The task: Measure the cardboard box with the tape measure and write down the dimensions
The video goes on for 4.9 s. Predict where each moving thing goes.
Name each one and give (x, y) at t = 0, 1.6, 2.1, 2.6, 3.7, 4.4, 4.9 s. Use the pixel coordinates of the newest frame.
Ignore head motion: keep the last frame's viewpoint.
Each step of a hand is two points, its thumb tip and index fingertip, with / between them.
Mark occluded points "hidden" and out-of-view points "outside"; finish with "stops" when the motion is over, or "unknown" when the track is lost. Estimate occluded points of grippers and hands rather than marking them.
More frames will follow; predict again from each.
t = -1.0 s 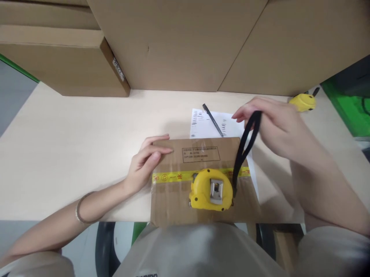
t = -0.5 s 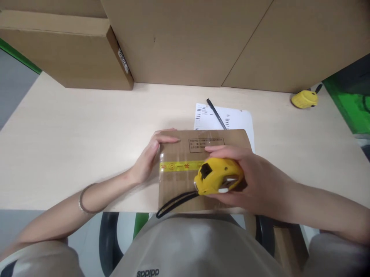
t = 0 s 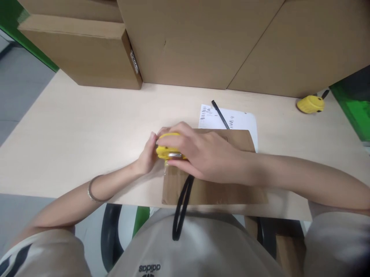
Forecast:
small cardboard box with yellow tape: (213, 167) (211, 165) (219, 168) (219, 165) (218, 165) (226, 159) (227, 154)
yellow tape measure with black strap: (172, 147) (177, 155) (256, 203) (245, 117) (300, 172) outside (313, 121)
left hand: (153, 127)/(174, 141) (153, 128)/(177, 130) (232, 237)/(229, 213) (228, 221)/(240, 199) unknown
right hand: (174, 156)/(156, 145) (190, 156)/(169, 152) (265, 200)/(247, 209) (246, 124)/(232, 122) (290, 185)/(284, 168) (369, 132)/(302, 142) (273, 131)/(273, 78)

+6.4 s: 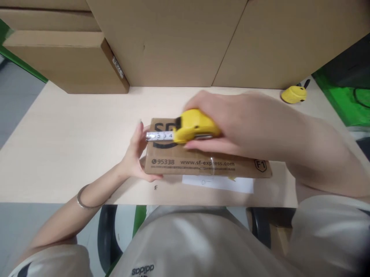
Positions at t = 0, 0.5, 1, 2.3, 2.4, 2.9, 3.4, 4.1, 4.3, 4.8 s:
small cardboard box with yellow tape: hidden (194, 155) hidden (194, 164) stops
yellow tape measure with black strap: (197, 127) (267, 84) (205, 157) (208, 149) stops
black pen: (202, 106) (202, 106) (202, 106) (213, 101) (213, 102) (218, 104) (222, 103) (212, 104) stops
right hand: (188, 143)/(186, 122) (219, 116)/(231, 34) (203, 147)/(209, 141) (186, 118)/(196, 115) (185, 118)/(196, 115) (193, 116)/(201, 113) (194, 103)/(202, 109) (185, 121)/(198, 119) stops

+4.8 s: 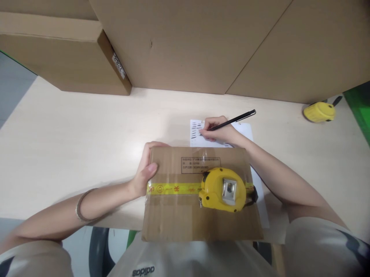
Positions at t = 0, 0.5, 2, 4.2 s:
yellow tape measure with black strap: (224, 190) (224, 190) (224, 190) (151, 185)
black pen: (230, 122) (231, 121) (233, 117) (211, 135)
left hand: (155, 164)/(164, 150) (155, 163)/(164, 149) (155, 163)/(163, 149) (148, 159)/(166, 144)
right hand: (195, 135)/(209, 134) (202, 134)/(210, 133) (205, 133)/(213, 132) (154, 194)/(136, 175)

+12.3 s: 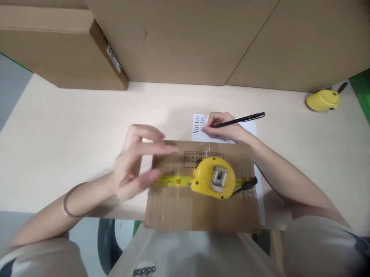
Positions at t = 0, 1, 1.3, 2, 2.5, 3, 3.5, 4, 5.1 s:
yellow tape measure with black strap: (214, 178) (214, 178) (214, 178) (214, 178) (214, 178) (214, 178) (214, 178) (214, 178) (181, 173)
black pen: (236, 121) (234, 121) (235, 120) (238, 119) (238, 121) (240, 119) (241, 107) (220, 122) (220, 122)
right hand: (200, 132)/(211, 129) (199, 133)/(211, 131) (200, 133)/(212, 130) (205, 132)/(214, 129) (204, 132)/(215, 130) (204, 132)/(216, 129) (208, 125)/(220, 126) (229, 119)/(235, 129) (180, 181)/(165, 162)

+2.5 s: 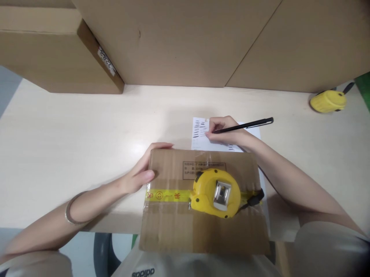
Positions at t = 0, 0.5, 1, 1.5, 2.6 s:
small cardboard box with yellow tape: (204, 200) (204, 200) (204, 200) (203, 193) (207, 189)
yellow tape measure with black strap: (216, 193) (216, 193) (216, 193) (216, 193) (179, 189)
black pen: (241, 126) (243, 125) (244, 112) (222, 127) (222, 127)
left hand: (149, 177)/(170, 146) (149, 177)/(170, 147) (149, 177)/(170, 146) (156, 170)/(169, 161) (145, 175)/(168, 158)
right hand: (205, 137)/(216, 135) (204, 137)/(217, 134) (208, 129)/(221, 130) (231, 124)/(237, 134) (178, 196)/(162, 175)

